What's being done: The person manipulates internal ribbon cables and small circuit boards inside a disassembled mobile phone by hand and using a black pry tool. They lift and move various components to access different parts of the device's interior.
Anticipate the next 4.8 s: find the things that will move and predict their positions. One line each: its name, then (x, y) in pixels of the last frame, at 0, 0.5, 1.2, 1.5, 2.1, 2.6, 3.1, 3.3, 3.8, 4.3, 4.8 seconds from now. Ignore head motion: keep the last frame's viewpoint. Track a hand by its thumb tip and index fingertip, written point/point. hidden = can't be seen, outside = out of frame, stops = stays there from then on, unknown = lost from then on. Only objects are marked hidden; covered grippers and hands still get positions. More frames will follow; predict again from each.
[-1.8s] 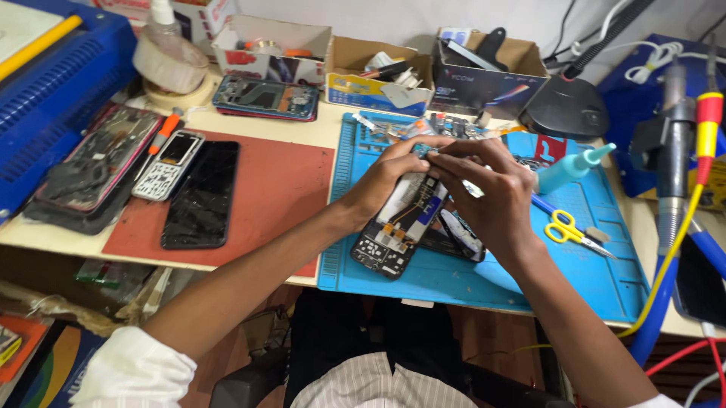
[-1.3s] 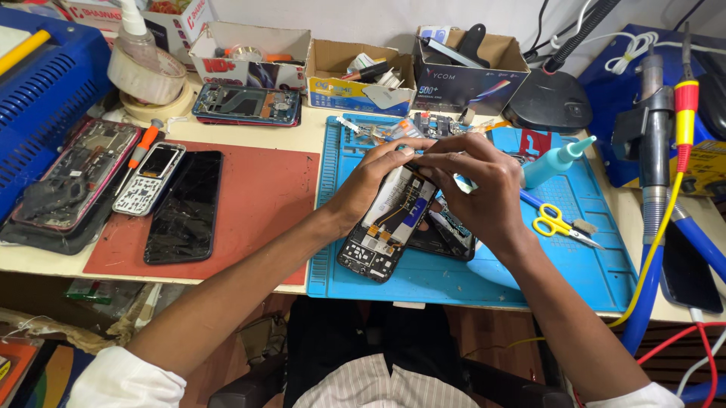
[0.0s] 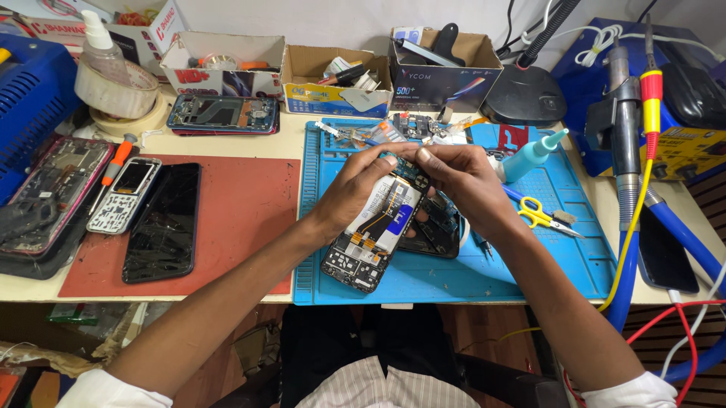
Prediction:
left hand: (391, 158)/(419, 150) (400, 168)/(420, 156) (412, 184)/(408, 123) (409, 202)/(402, 127) (400, 176)/(406, 132) (399, 183)/(400, 155) (407, 177)/(403, 151) (405, 175)/(402, 150) (405, 171)/(397, 151) (397, 170)/(391, 153) (404, 175)/(399, 155)
right hand: (421, 155)/(401, 157) (408, 175)/(401, 166) (411, 171)/(402, 171) (406, 171)/(406, 174) (419, 162)/(407, 161) (421, 171)/(414, 158) (421, 171)/(414, 155) (420, 171)/(414, 154) (419, 170)/(410, 153) (409, 175)/(402, 159) (424, 170)/(413, 159)

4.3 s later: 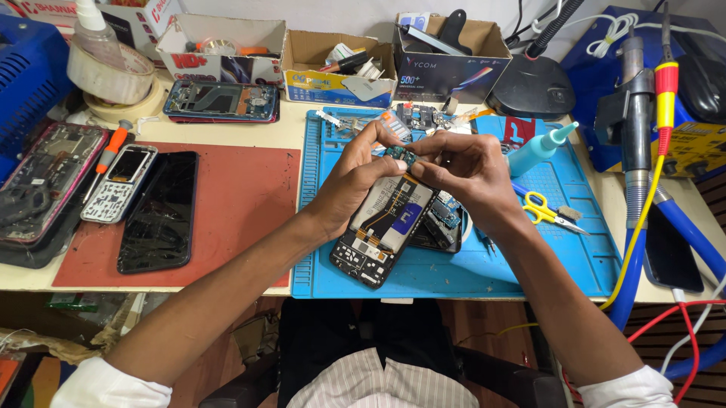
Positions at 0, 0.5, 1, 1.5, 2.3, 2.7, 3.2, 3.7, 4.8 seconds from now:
opened smartphone chassis with ribbon cables: (385, 219) (392, 217) (391, 221) (388, 227) (383, 208) (379, 197) (399, 171) (382, 169) (337, 177)
left hand: (402, 164)/(396, 147) (409, 169)/(405, 149) (406, 175)/(409, 132) (410, 185)/(418, 128) (394, 152)/(389, 136) (381, 144)/(380, 135) (384, 145)/(360, 86) (359, 91)/(410, 117) (350, 128)/(374, 115)
right hand: (414, 170)/(407, 153) (429, 165)/(418, 153) (426, 161)/(416, 153) (420, 176)/(415, 167) (463, 126)/(463, 142) (420, 156)/(409, 136) (449, 139)/(432, 128) (431, 136)/(418, 120) (413, 150)/(411, 143)

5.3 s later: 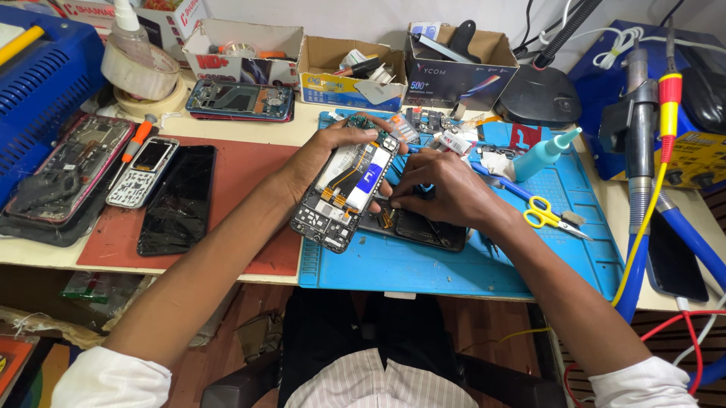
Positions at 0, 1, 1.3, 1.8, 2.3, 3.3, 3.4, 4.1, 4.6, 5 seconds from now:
opened smartphone chassis with ribbon cables: (346, 184) (344, 184) (345, 186) (343, 189) (345, 193) (345, 196) (345, 196) (340, 189) (335, 175) (328, 169)
left hand: (371, 134)/(393, 130) (362, 120)/(385, 125) (365, 122)/(390, 132) (366, 128)/(388, 134) (374, 132)/(399, 143) (376, 139)/(391, 149) (375, 138)/(391, 150) (364, 124)/(388, 139) (348, 112)/(369, 118) (335, 97)/(364, 106)
right hand: (401, 206)/(397, 193) (411, 190)/(400, 180) (425, 196)/(417, 187) (424, 202)/(411, 194) (417, 206)/(408, 197) (421, 208)/(426, 201) (419, 208)/(425, 200) (437, 202)/(429, 190) (422, 207)/(408, 201) (368, 212)/(367, 199)

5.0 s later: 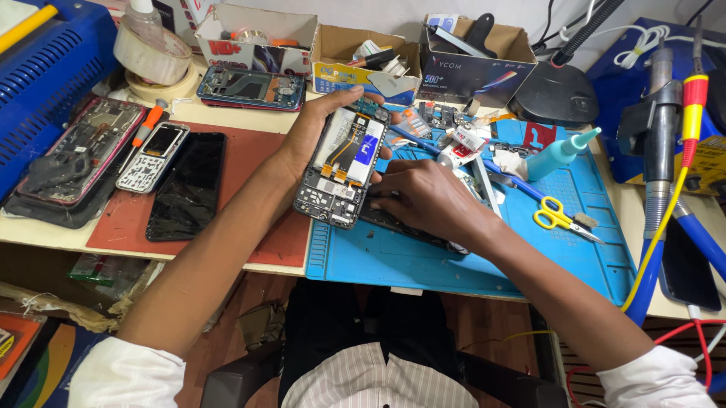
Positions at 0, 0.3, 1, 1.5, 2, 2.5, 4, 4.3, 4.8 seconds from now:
opened smartphone chassis with ribbon cables: (344, 161) (349, 164) (353, 158) (353, 158) (354, 160) (360, 171) (414, 132) (445, 137) (445, 139)
left hand: (355, 87)/(382, 98) (363, 88)/(388, 103) (343, 72)/(385, 99) (345, 79)/(381, 97) (371, 98)/(387, 98) (394, 152)/(397, 118) (361, 95)/(376, 101) (383, 126)/(397, 115) (385, 132)/(396, 112)
right hand: (382, 207)/(381, 193) (383, 198)/(381, 185) (402, 187)/(396, 178) (409, 187)/(395, 166) (421, 174)/(403, 159) (417, 172)/(412, 142) (446, 144)/(445, 135) (471, 134)/(471, 124) (471, 136)/(470, 124)

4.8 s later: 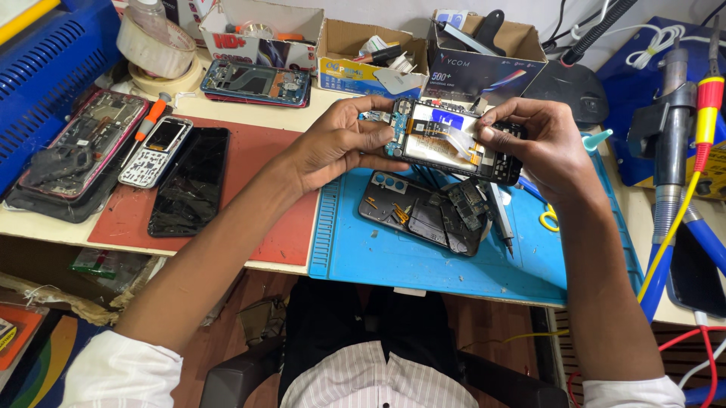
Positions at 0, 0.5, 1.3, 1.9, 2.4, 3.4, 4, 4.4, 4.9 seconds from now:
opened smartphone chassis with ribbon cables: (453, 139) (455, 141) (455, 141) (451, 139) (453, 140) (457, 140) (447, 146) (451, 159) (447, 137)
left hand: (392, 131)/(403, 110) (392, 139)/(403, 112) (394, 147)/(397, 120) (396, 131)/(421, 107) (399, 137)/(419, 99) (396, 160)/(416, 95) (390, 169)/(409, 114) (392, 172)/(425, 127) (391, 158)/(415, 110)
right hand: (479, 136)/(479, 124) (481, 136)/(480, 125) (478, 140)/(481, 126) (477, 139)/(479, 127) (479, 137)/(481, 124) (483, 136)/(483, 123) (488, 124)/(492, 112) (444, 153)/(441, 142) (440, 154)/(430, 144)

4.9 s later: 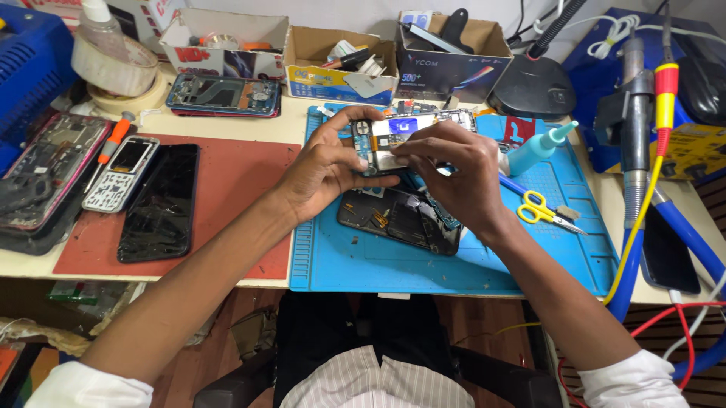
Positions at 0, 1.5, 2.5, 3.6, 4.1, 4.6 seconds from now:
left hand: (360, 165)/(380, 115) (366, 168)/(379, 108) (363, 162)/(376, 110) (359, 166)/(394, 123) (363, 170)/(394, 117) (365, 173)/(391, 117)
right hand: (407, 157)/(396, 148) (399, 170)/(393, 156) stops

